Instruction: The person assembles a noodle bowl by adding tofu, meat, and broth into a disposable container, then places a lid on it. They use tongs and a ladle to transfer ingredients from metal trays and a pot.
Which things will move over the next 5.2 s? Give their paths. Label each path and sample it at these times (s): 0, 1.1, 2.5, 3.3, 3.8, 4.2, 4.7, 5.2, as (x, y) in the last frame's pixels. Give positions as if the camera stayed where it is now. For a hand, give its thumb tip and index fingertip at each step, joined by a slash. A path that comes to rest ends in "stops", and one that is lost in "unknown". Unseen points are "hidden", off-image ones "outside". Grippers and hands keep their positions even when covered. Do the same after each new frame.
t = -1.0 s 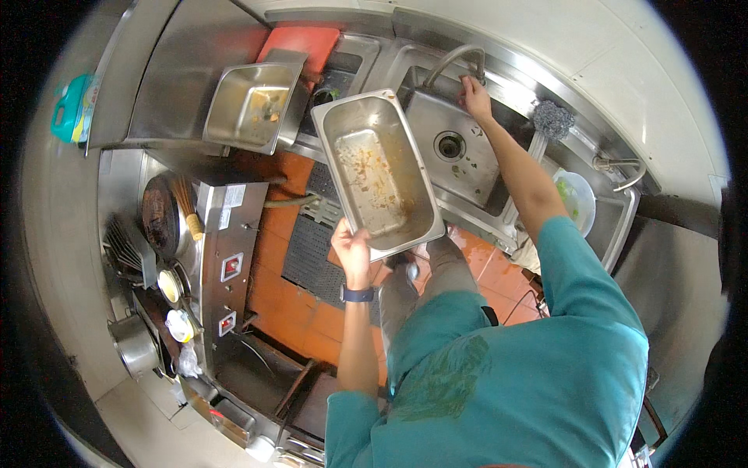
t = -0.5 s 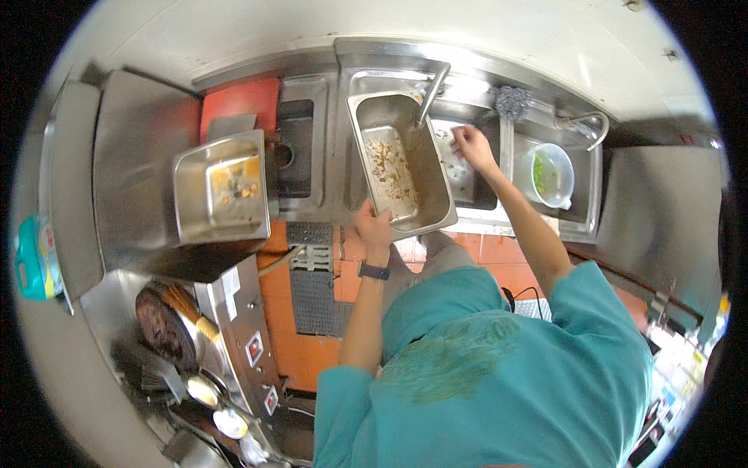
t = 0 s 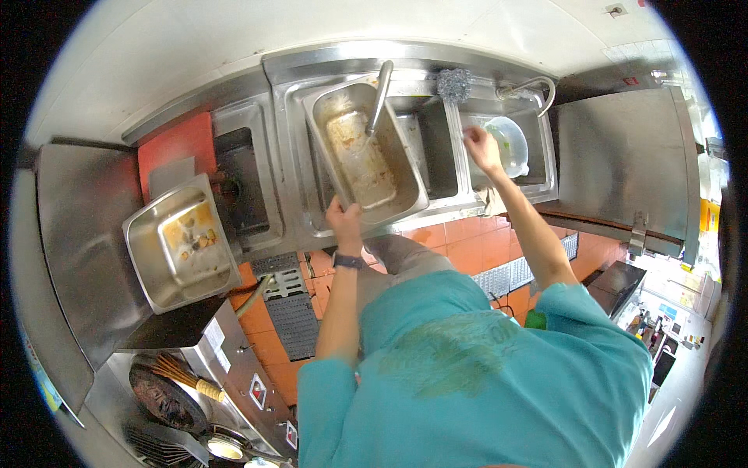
deep rectangular steel pan: (365, 152) (366, 162) (299, 125) (278, 136) (310, 170) (306, 165) (303, 169) (306, 176)
steel wool scrubber: (453, 84) (337, 172) (306, 118) (356, 129) (311, 128) (283, 182) (288, 235) (296, 200)
left hand: (355, 206)/(353, 197) (335, 213)/(335, 211) (304, 182)/(300, 177) (257, 181)/(258, 175) (273, 216)/(281, 208) (292, 229)/(293, 220) (291, 230)/(294, 219) (294, 233)/(296, 225)
right hand: (465, 136)/(465, 131) (323, 177)/(323, 176) (295, 149)/(288, 138) (353, 149)/(346, 138) (296, 144)/(307, 123) (282, 202)/(276, 174) (299, 247)/(297, 244) (296, 215)/(291, 204)

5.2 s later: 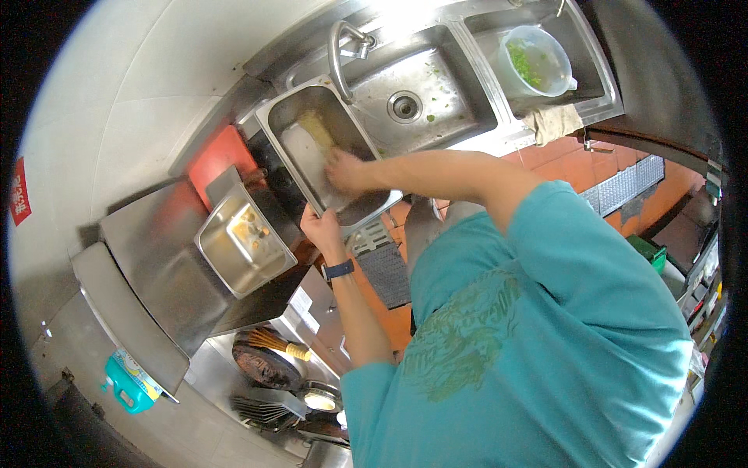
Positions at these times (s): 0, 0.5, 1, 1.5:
deep rectangular steel pan: (325, 154) (325, 172) (339, 170) (332, 173)
steel wool scrubber: (333, 173) (285, 130) (329, 122) (446, 83)
left hand: (330, 208)/(328, 201) (313, 224)/(315, 213) (319, 219)/(321, 214) (309, 222)/(311, 217)
right hand: (338, 186)/(332, 177) (296, 138)/(285, 132) (341, 132)/(324, 110) (371, 102)/(360, 96)

